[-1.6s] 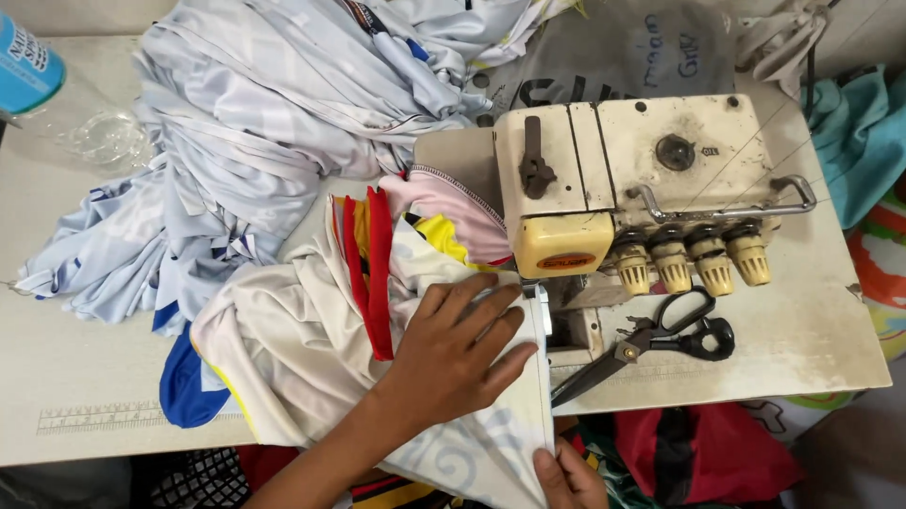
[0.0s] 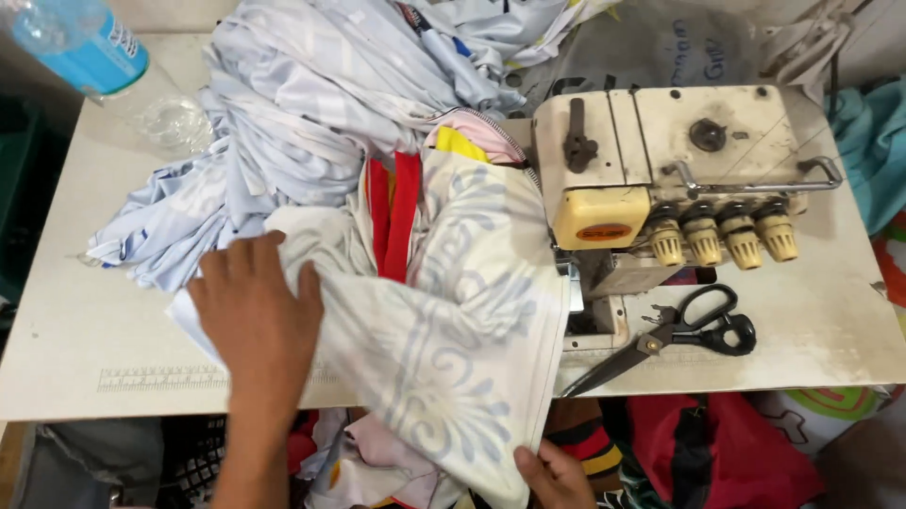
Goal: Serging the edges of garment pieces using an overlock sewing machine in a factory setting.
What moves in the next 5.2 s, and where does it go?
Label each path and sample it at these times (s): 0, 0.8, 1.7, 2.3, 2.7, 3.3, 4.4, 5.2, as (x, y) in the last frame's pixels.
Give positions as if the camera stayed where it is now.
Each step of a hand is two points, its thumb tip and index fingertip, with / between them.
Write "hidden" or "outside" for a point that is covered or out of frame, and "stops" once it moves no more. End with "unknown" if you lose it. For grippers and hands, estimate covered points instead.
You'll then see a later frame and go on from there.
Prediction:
black-handled scissors: (657, 341) (657, 341) (644, 360) (566, 308) (595, 339) (495, 396) (539, 432) (438, 408)
white patterned jersey with red collar: (425, 311) (433, 299) (411, 294) (408, 288) (413, 284) (395, 308) (405, 329) (370, 359)
left hand: (315, 257)/(286, 240) (506, 170)/(512, 133) (516, 290)/(502, 292) (539, 296)/(531, 303) (469, 327)/(465, 320) (394, 388)/(398, 394) (286, 426)/(276, 466) (283, 450)/(280, 443)
right hand: (525, 450)/(511, 435) (625, 405)/(623, 377) (652, 383)/(649, 374) (574, 333)/(586, 306) (592, 359)/(589, 345) (479, 418)/(493, 401) (493, 447)/(503, 453) (416, 447)/(429, 417)

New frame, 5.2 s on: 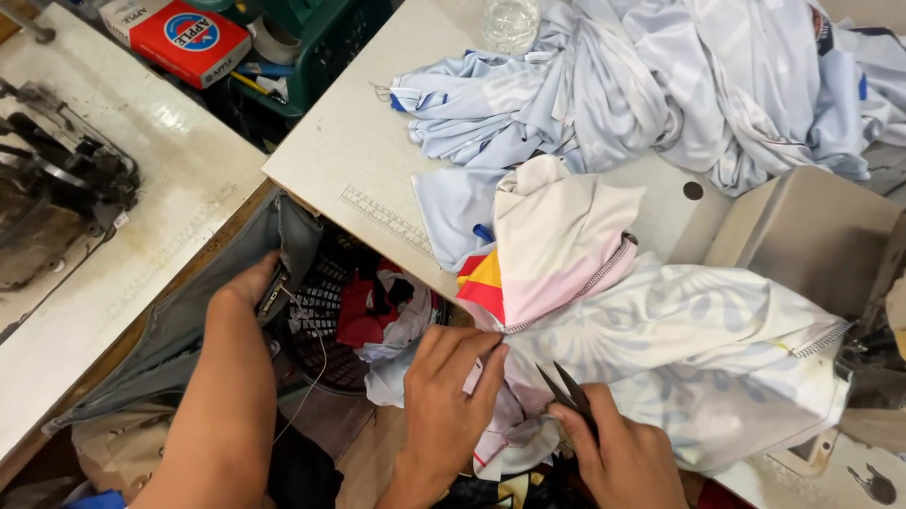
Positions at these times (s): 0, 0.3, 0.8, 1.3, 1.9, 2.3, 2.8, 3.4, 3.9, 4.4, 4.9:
black-handled scissors: (573, 396) (532, 372) (555, 402) (577, 419) (588, 432) (606, 469) (601, 439) (565, 420) (564, 416) (602, 448) (591, 427)
left hand: (505, 347)/(502, 340) (501, 362)/(495, 366) (506, 373)/(508, 365) (551, 389)/(546, 381) (475, 339)/(470, 336) (616, 276)/(602, 264) (542, 407)/(539, 398) (552, 409)/(542, 407) (555, 411)/(547, 403) (570, 395)/(564, 395) (594, 422)/(596, 422)
right hand: (560, 417)/(580, 401) (529, 395)/(554, 390) (546, 415)/(541, 407) (561, 430)/(581, 430) (580, 438)/(569, 425) (595, 461)/(580, 474) (579, 447)/(589, 434) (552, 436)/(569, 413) (563, 436)/(562, 406) (572, 452)/(567, 434) (582, 446)/(578, 420)

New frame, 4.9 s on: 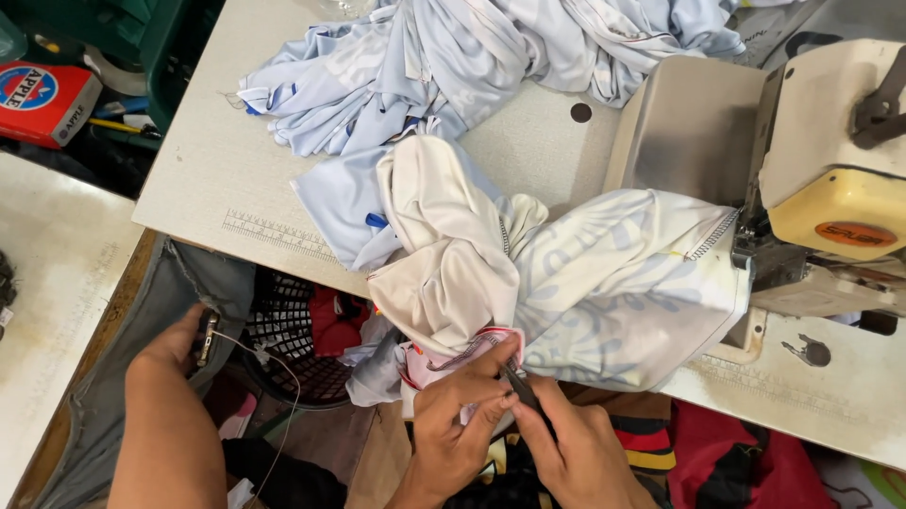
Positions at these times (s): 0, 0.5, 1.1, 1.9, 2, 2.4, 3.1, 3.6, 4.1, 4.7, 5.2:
black-handled scissors: (524, 390) (786, 366) outside stops
white patterned jersey with red collar: (531, 276) (475, 262) (491, 250) (491, 250) (490, 244) (506, 238) (538, 228) (517, 223) (521, 207) (527, 207) (533, 196)
left hand: (505, 394)/(509, 392) (337, 71)/outside (598, 277)/(593, 255) (765, 303)/(758, 253) (759, 291)/(760, 225) (743, 190)/(762, 140) (493, 171)/(484, 156) (765, 296)/(758, 243) (741, 179)/(758, 137) (617, 439)/(587, 409) (786, 287)/(760, 250)
right hand: (521, 411)/(517, 384) (787, 396)/(784, 366) (728, 365)/(765, 333) (655, 398)/(660, 418) (660, 389)/(661, 403) (673, 351)/(673, 362) (677, 399)/(656, 385) (653, 410)/(643, 423) (679, 354)/(665, 366) (695, 376)/(667, 400) (688, 378)/(655, 396)

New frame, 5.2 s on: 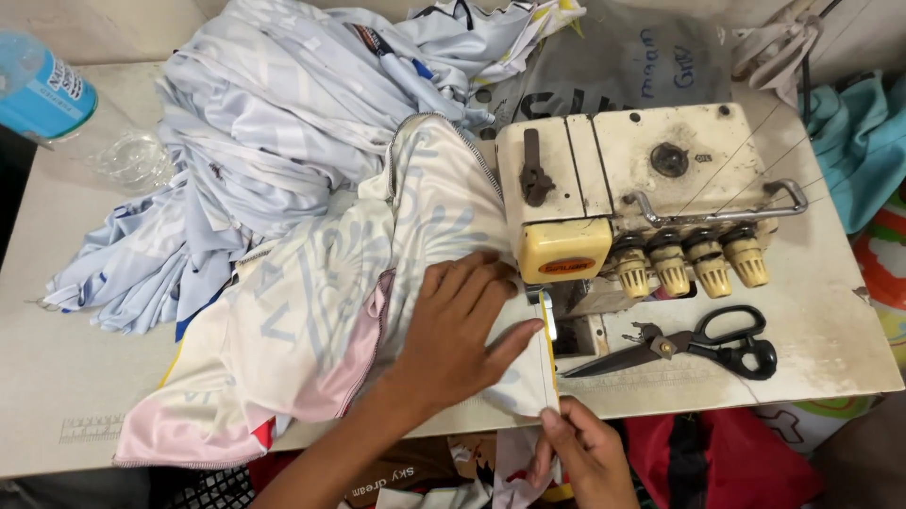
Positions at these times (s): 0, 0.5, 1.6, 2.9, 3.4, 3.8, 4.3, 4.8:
pink fabric piece with red edge: (517, 467) (525, 452) (465, 412) (493, 374) (480, 328) (476, 315) (472, 312) (486, 327)
left hand: (540, 322)/(514, 298) (507, 269)/(506, 238) (470, 433)/(485, 389) (447, 325)/(454, 298) (540, 358)/(540, 338) (543, 336)/(537, 315) (535, 329)/(528, 303) (524, 306)/(516, 260)
right hand: (543, 408)/(528, 435) (539, 372)/(515, 372) (541, 437)/(524, 411) (553, 379)/(566, 355) (545, 365)/(548, 328) (548, 327)/(560, 308) (542, 332)/(556, 308) (534, 360)/(557, 320)

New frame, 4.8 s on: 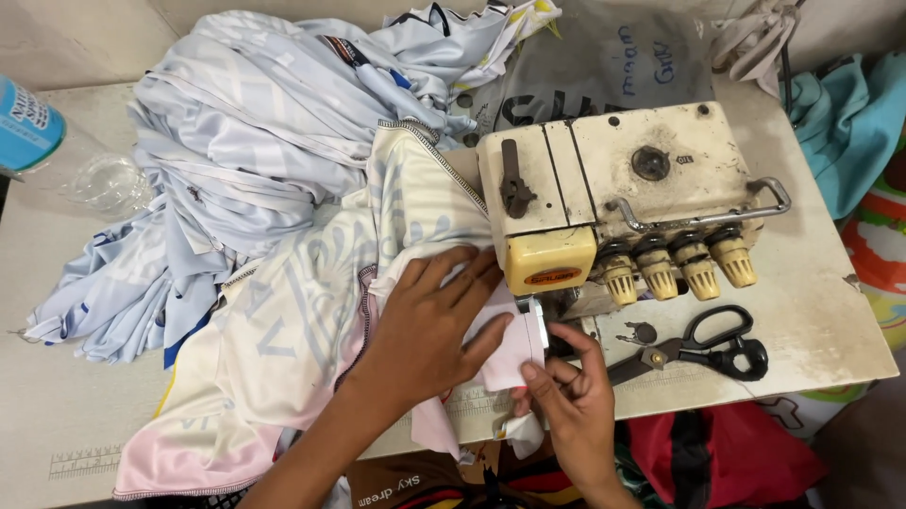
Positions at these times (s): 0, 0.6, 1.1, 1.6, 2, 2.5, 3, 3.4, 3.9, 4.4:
pink fabric piece with red edge: (474, 339) (456, 317) (437, 240) stops
pink fabric piece with red edge: (524, 431) (527, 406) (536, 399) (507, 423) (467, 379) (426, 344) (420, 343) (417, 336) (414, 337) (416, 326)
left hand: (509, 318)/(500, 270) (485, 242)/(480, 199) (550, 468)/(514, 439) (484, 503)/(497, 464) (399, 339)/(401, 318) (521, 377)/(529, 344) (522, 373)/(530, 342) (521, 362)/(524, 338) (520, 361)/(526, 335) (519, 347)/(522, 321)
right hand: (524, 369)/(546, 326) (535, 376)/(550, 337) (550, 409)/(556, 407) (532, 394)/(513, 373) (541, 385)/(535, 372) (542, 387)/(543, 365) (537, 372)/(536, 339) (535, 361)/(536, 337) (536, 360)/(536, 337) (531, 343)/(535, 322)

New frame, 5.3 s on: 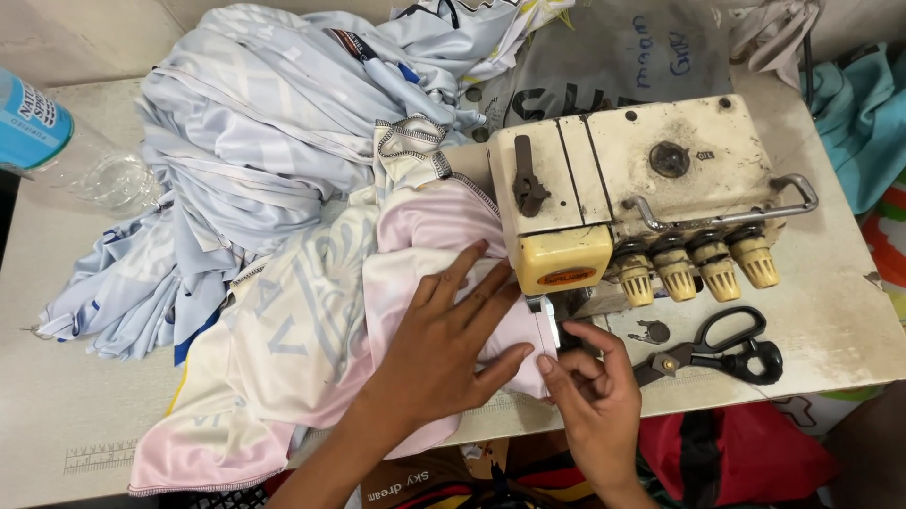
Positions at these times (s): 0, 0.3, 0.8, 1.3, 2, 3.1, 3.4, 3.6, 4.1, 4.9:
black-handled scissors: (675, 359) (675, 359) (675, 359) (675, 359) (642, 385) (575, 343) (583, 407) (556, 450) (475, 500) outside
white patterned jersey with red collar: (294, 322) (294, 322) (294, 322) (294, 322) (294, 322) (278, 336) (292, 333) (292, 325) (273, 350) (273, 350)
pink fabric piece with red edge: (436, 221) (436, 221) (436, 221) (404, 238) (359, 262) (354, 395) (347, 440) (364, 428) (342, 453) (352, 441)
pink fabric piece with red edge: (439, 325) (443, 324) (437, 316) (432, 302) (424, 334) (435, 474) outside outside outside outside
left hand: (530, 347)/(518, 287) (518, 318)/(510, 255) (504, 274)/(503, 230) (493, 242)/(494, 187) (413, 277)/(396, 293) outside/(400, 508) outside outside/(398, 506) outside/(416, 476) outside/(414, 462)
right hand: (543, 365)/(566, 327) (537, 340)/(555, 307) (536, 324)/(546, 304) (622, 419)/(624, 366) (644, 414)/(617, 413) (571, 375)/(585, 372) (573, 430)/(562, 434) (535, 463)/(543, 488) outside/(476, 496) outside

